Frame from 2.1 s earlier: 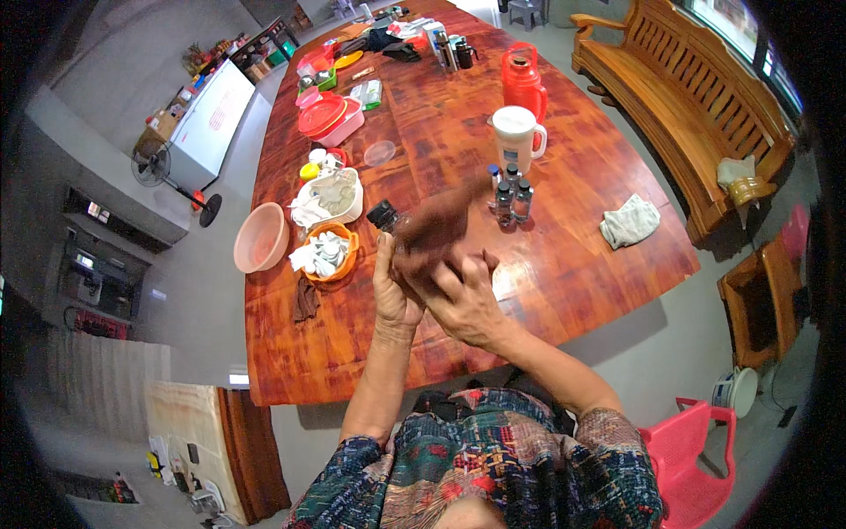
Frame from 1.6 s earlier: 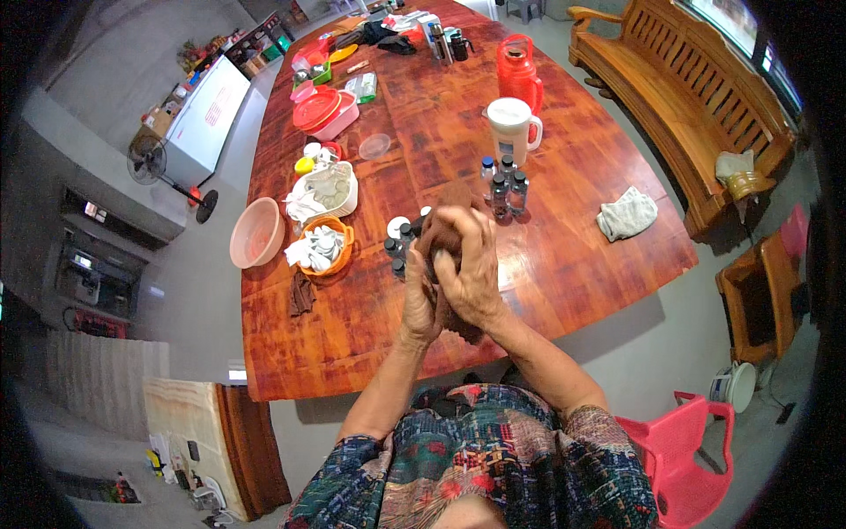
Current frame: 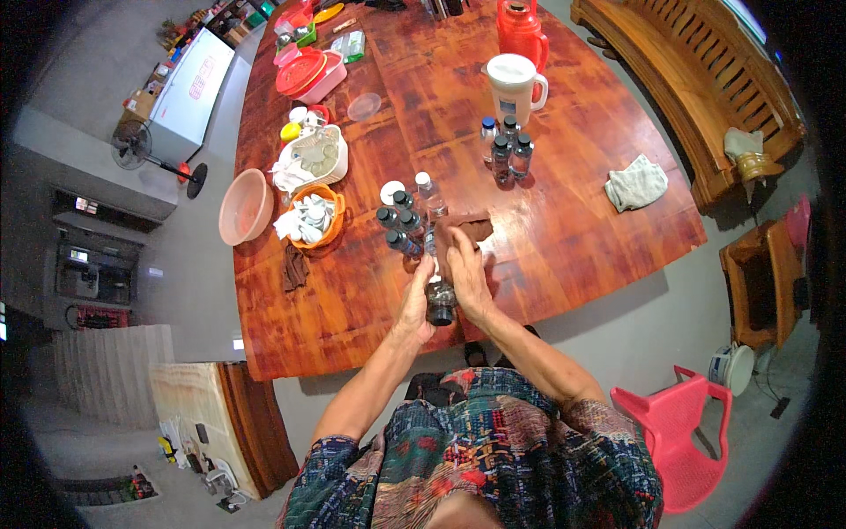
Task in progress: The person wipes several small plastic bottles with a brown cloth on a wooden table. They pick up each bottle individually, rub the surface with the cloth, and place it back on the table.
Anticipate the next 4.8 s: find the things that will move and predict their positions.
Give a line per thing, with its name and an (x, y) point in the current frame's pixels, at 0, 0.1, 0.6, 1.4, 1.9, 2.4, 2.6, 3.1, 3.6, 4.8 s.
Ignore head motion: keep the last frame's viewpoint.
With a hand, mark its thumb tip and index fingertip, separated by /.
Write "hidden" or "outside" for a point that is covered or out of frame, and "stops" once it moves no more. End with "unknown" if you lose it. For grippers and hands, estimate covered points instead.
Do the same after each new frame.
brown cloth: (460, 234) (455, 245) (500, 215) (530, 279) (539, 274) (531, 276) (529, 280) (540, 256) (515, 200) (534, 239)
clear bottle with black cap: (439, 288) (440, 291) (491, 285) (471, 176) (470, 153) (469, 141) stops
clear bottle with white cap: (430, 194) (430, 194) (430, 194) (430, 194) (430, 194) (430, 194) (430, 194) (446, 197) (499, 190) (510, 250)
left hand: (426, 258)/(448, 256) (426, 256)/(448, 258) (491, 259)/(497, 270) (467, 191)/(463, 169) (463, 159)/(467, 149) (471, 147)/(459, 114) (452, 181)/(428, 155) (440, 199)/(438, 188) (506, 205)/(500, 181) (495, 254)/(497, 205)
right hand: (455, 251)/(454, 231) (448, 285)/(446, 259) (500, 217)/(497, 211) (539, 268)/(532, 274) (552, 267)/(545, 271) (544, 267)/(537, 270) (542, 274)/(536, 278) (547, 246)/(539, 245) (499, 246)/(508, 187) (512, 190)/(490, 194)

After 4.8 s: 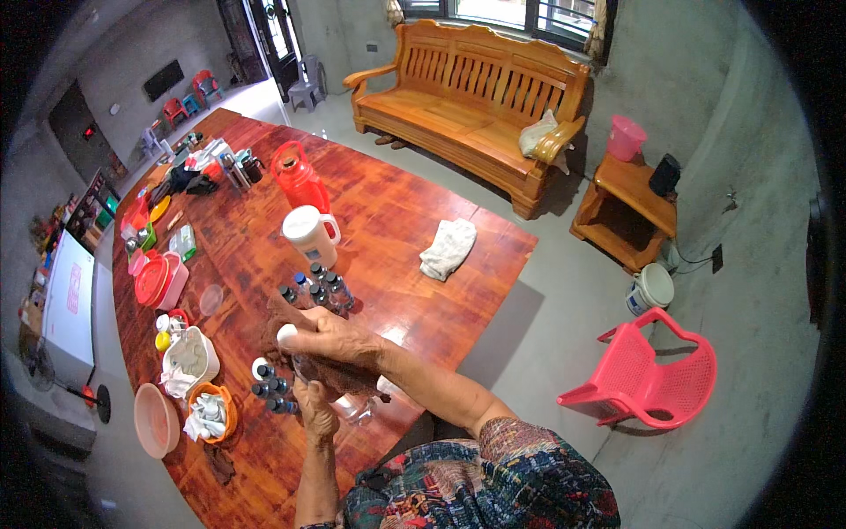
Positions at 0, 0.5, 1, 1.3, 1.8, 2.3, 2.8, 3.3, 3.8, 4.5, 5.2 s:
brown cloth: (324, 362) (317, 327) (320, 383) (320, 389) (354, 381) (295, 400) (329, 351) (285, 361) (301, 394) (312, 364) (323, 385)
clear bottle with white cap: (325, 376) (299, 378) (311, 410) (324, 426) (313, 395) (274, 373) (254, 400) (280, 412) (232, 395) (280, 428) (218, 386)
left hand: (312, 384)/(308, 349) (310, 382)/(312, 350) (356, 407)/(346, 393) (353, 415)/(341, 393) (350, 396)/(337, 385) (343, 396)/(331, 378) (297, 393)/(285, 364) (319, 393)/(310, 366) (282, 374)/(285, 357) (349, 417)/(348, 394) (247, 373)/(246, 347)
right hand: (283, 342)/(284, 348) (303, 342)/(305, 310) (286, 374)/(268, 373) (319, 402)/(313, 386) (340, 365)/(344, 358) (332, 411)/(326, 407) (343, 374)/(333, 365) (273, 377)/(267, 320) (298, 405)/(287, 383) (309, 347)/(307, 356) (311, 371)/(313, 347)

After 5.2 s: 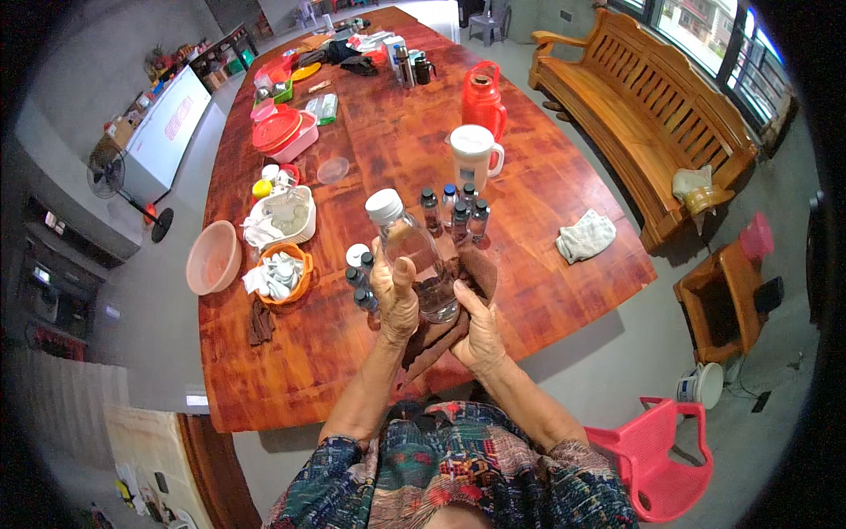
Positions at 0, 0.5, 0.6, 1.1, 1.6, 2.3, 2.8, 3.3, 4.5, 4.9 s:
brown cloth: (456, 304) (423, 292) (423, 281) (398, 277) (434, 284) (421, 322) (415, 274) (437, 320) (460, 307) (429, 302)
clear bottle with white cap: (415, 259) (407, 259) (409, 266) (371, 252) (376, 272) (371, 272) (383, 282) (362, 281) (355, 284) (361, 299)
left hand: (402, 256)/(397, 228) (363, 268)/(401, 242) (376, 273)/(410, 252) (356, 259)/(366, 240) (322, 271)/(370, 235) (329, 258)/(366, 241) (345, 269)/(364, 245) (338, 268)/(325, 246) (309, 274)/(331, 248) (316, 281)/(338, 258)
right hand: (456, 285)/(464, 262) (406, 313)/(428, 271) (414, 288)/(430, 249) (397, 288)/(412, 245) (436, 270)/(422, 261) (404, 329)/(401, 300) (426, 268)/(415, 247) (432, 305)/(424, 292) (420, 316)/(435, 294) (425, 301)/(423, 273)

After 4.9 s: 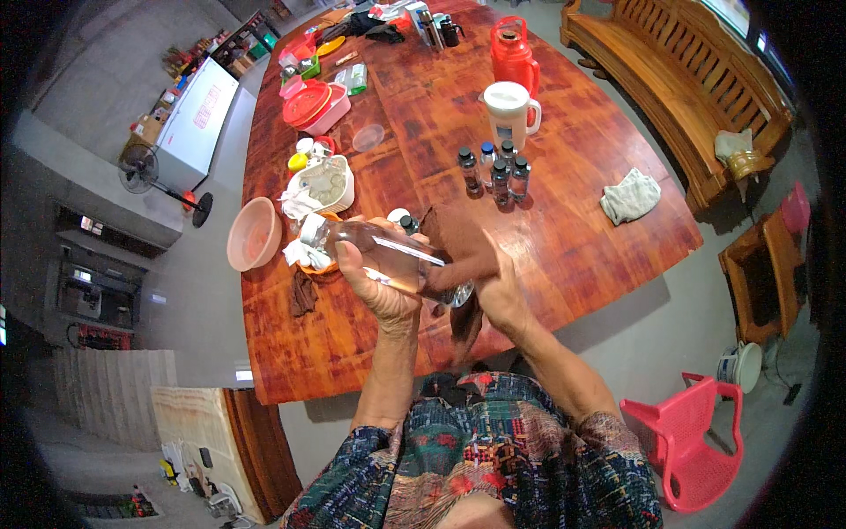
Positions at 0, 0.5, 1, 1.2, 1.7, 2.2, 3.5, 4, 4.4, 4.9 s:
brown cloth: (463, 262) (417, 269) (429, 275) (432, 284) (427, 274) (469, 238) (480, 267) (454, 229) (458, 257) (468, 234)
clear bottle with white cap: (390, 261) (398, 255) (410, 252) (424, 251) (385, 243) (417, 257) (432, 261) (466, 290) (461, 297) (435, 257)
left hand: (341, 245)/(364, 220) (366, 256)/(404, 221) (412, 266)/(431, 244) (439, 273)/(454, 254) (353, 239)/(388, 218) (379, 235)/(399, 219) (440, 256)/(416, 220) (456, 274)/(450, 237) (498, 297)/(464, 225) (462, 263)/(429, 229)
right hand: (458, 261)/(456, 231) (429, 280)/(421, 231) (431, 322)/(413, 295) (436, 296)/(429, 275) (424, 297)/(413, 259) (460, 283)/(466, 227) (461, 277)/(484, 229) (449, 223)/(460, 174) (457, 241)/(449, 209) (456, 215)/(452, 195)

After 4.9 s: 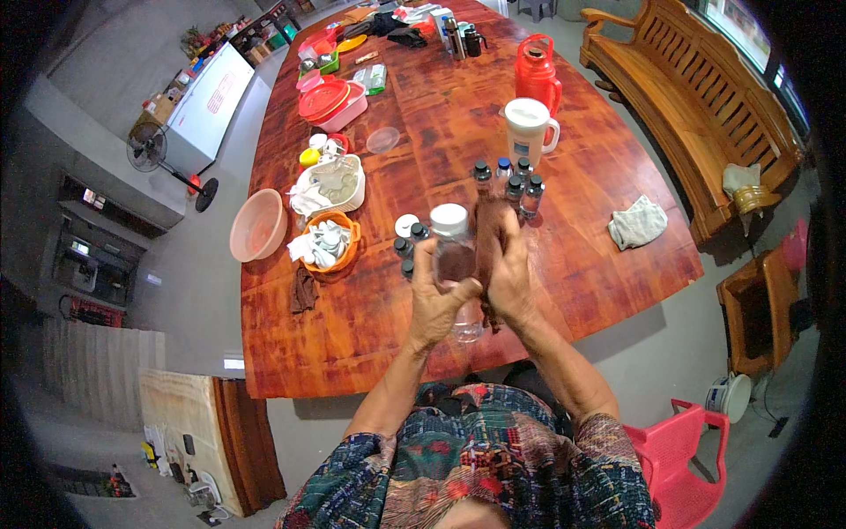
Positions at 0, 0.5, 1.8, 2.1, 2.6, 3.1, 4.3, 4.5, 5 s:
brown cloth: (489, 251) (455, 320) (558, 310) (567, 288) (561, 283) (552, 296) (510, 243) (492, 242) (460, 218)
clear bottle with white cap: (457, 272) (408, 254) (482, 210) (488, 205) (491, 195) stops
clear bottle with black cap: (420, 234) (420, 234) (420, 234) (420, 234) (420, 234) (425, 241) (465, 235) (452, 249) (443, 268)
left hand: (481, 281)/(450, 243) (414, 253)/(379, 223) (493, 215)/(473, 206) (498, 211)/(479, 201) (486, 219)/(462, 199) (419, 243)/(409, 237) (434, 206)/(417, 190) (415, 232)/(424, 212) (417, 263)/(419, 231)
right hand: (479, 232)/(477, 211) (476, 273)/(455, 268) (563, 290)/(557, 290) (571, 273)/(564, 270) (565, 270)/(559, 264) (556, 283)/(550, 279) (492, 267)/(504, 238) (468, 265)/(487, 231) (444, 255)/(450, 225)

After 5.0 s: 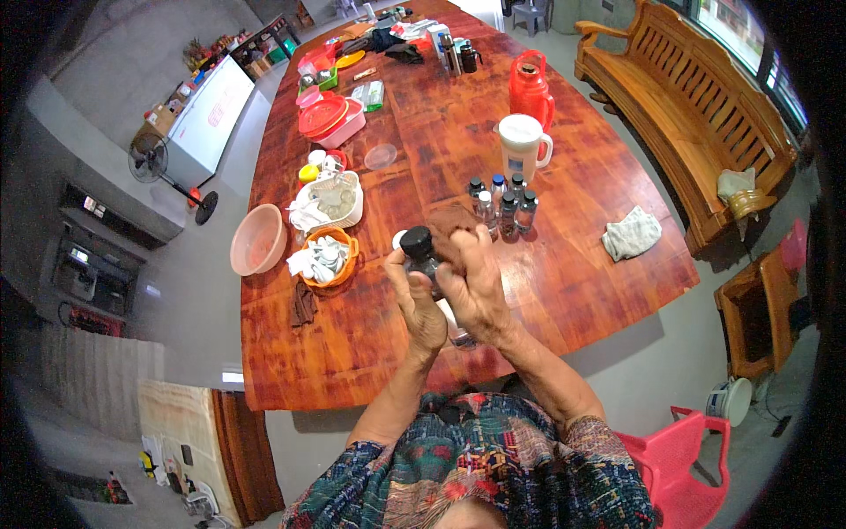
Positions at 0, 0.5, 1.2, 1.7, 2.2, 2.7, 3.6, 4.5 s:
brown cloth: (452, 235) (449, 236) (467, 297) (445, 254) (470, 281) (504, 277) (511, 251) (477, 260)
clear bottle with black cap: (436, 283) (463, 300) (424, 257) (445, 307) (452, 313) (467, 315) (486, 303) (445, 270)
left hand: (411, 278)/(414, 247) (432, 295)/(441, 259) (369, 244)/(420, 226) (459, 301)/(442, 271) (489, 310)/(461, 279) (519, 315)/(477, 246) (490, 307)/(471, 255) (399, 253)/(417, 234)
right hand: (437, 271)/(443, 242) (473, 237)/(461, 234) (451, 341)/(460, 307) (455, 251)/(446, 254) (463, 307)/(461, 292) (504, 303)/(513, 291) (513, 264)/(517, 246) (478, 259)/(470, 242)

